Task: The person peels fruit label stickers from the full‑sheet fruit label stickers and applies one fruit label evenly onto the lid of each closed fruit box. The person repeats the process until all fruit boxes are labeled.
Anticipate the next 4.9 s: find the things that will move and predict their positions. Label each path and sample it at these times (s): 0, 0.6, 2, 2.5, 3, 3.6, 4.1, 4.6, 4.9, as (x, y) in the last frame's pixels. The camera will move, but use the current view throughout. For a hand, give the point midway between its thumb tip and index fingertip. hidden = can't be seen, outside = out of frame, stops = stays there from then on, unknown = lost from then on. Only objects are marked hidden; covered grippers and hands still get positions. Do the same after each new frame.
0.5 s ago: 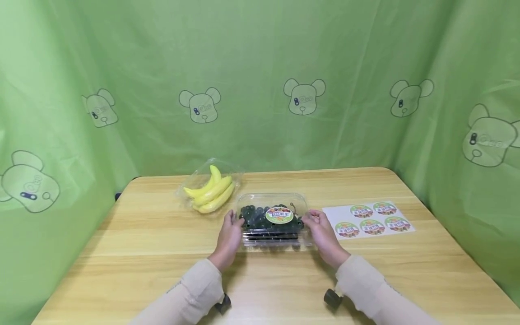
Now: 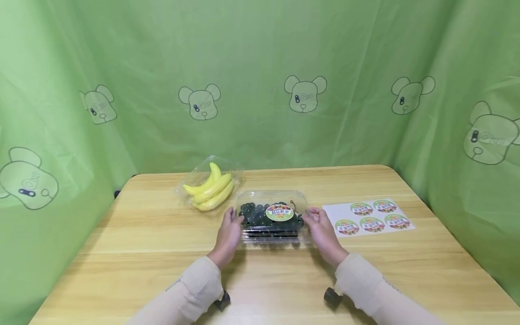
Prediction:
clear plastic box of dark grapes: (273, 218) (273, 218) (275, 209) (275, 208) (276, 206) (279, 203) (281, 200) stops
round colorful fruit label sticker: (279, 212) (279, 211) (283, 202) (283, 200) (284, 197) (287, 194) (289, 191) stops
left hand: (249, 210) (249, 209) (253, 198) (253, 196) (254, 194) (257, 190) (259, 189) (260, 187) (260, 185)
right hand: (319, 211) (319, 210) (323, 200) (323, 199) (323, 196) (327, 193) (327, 191) stops

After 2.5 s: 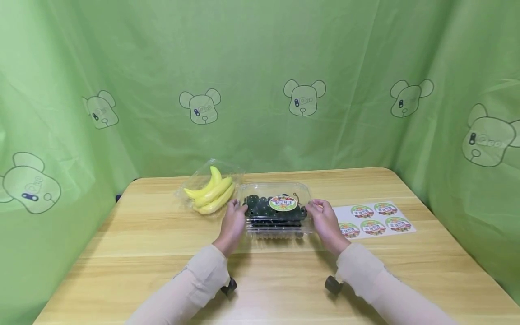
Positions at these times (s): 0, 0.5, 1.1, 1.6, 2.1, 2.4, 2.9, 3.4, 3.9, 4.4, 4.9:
clear plastic box of dark grapes: (275, 210) (276, 208) (279, 205) (281, 203) (282, 200) (282, 199) (282, 199) (284, 194) (285, 190) (286, 188) (287, 185)
round colorful fruit label sticker: (283, 203) (284, 200) (287, 196) (289, 194) (290, 191) (289, 191) (290, 190) (291, 186) (292, 183) (294, 179) (294, 177)
left hand: (253, 199) (254, 197) (257, 193) (259, 192) (260, 190) (260, 188) (261, 185) (263, 182) (265, 180) (268, 179) (270, 175)
right hand: (323, 201) (324, 198) (327, 195) (327, 193) (328, 190) (327, 189) (328, 188) (330, 185) (331, 182) (331, 179) (331, 178)

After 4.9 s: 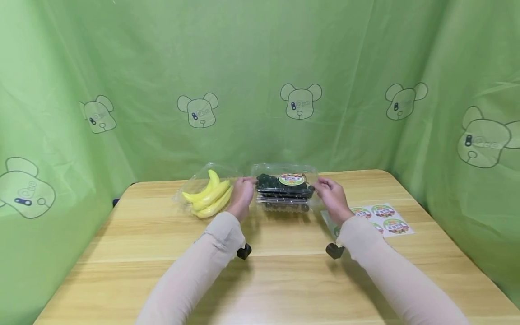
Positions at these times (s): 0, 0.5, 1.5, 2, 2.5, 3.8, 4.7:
clear plastic box of dark grapes: (284, 188) (283, 185) (282, 177) (284, 177) stops
round colorful fruit label sticker: (292, 180) (291, 178) (289, 169) (292, 168) (291, 169) stops
left hand: (268, 178) (267, 176) (268, 169) (266, 169) (266, 166) (272, 169) (275, 170)
right hand: (329, 180) (328, 178) (327, 170) (328, 169) (328, 169) (327, 174) (326, 175)

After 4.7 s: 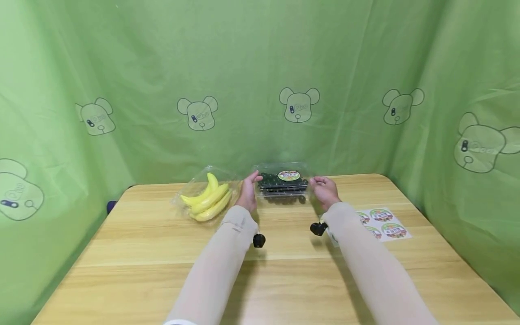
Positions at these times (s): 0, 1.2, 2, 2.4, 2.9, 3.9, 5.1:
left hand: (274, 173) (274, 172) (257, 175) (229, 173) (199, 183) (202, 196) (195, 205)
right hand: (324, 179) (325, 179) (325, 170) (314, 168) (298, 171) (272, 177) (271, 182)

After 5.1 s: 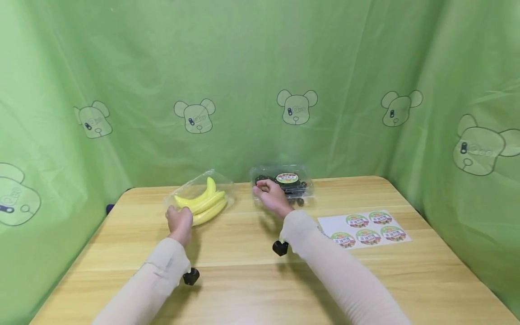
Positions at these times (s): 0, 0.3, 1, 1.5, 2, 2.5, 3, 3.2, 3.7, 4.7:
clear plastic box of bananas: (201, 200) (200, 200) (207, 206) stops
right hand: (268, 185) (268, 185) (263, 189) (261, 194) (258, 197) (256, 199) (253, 201) stops

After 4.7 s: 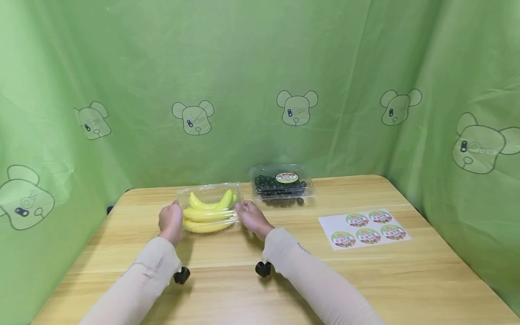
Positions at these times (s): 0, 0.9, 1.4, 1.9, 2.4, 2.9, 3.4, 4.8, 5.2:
clear plastic box of bananas: (209, 209) (208, 208) (209, 207) (210, 206) (211, 207) (215, 207) (221, 210) (236, 217) (239, 218)
right hand: (252, 201) (252, 200) (254, 199) (256, 198) (258, 199) (263, 200) (269, 204) (287, 212) (290, 212)

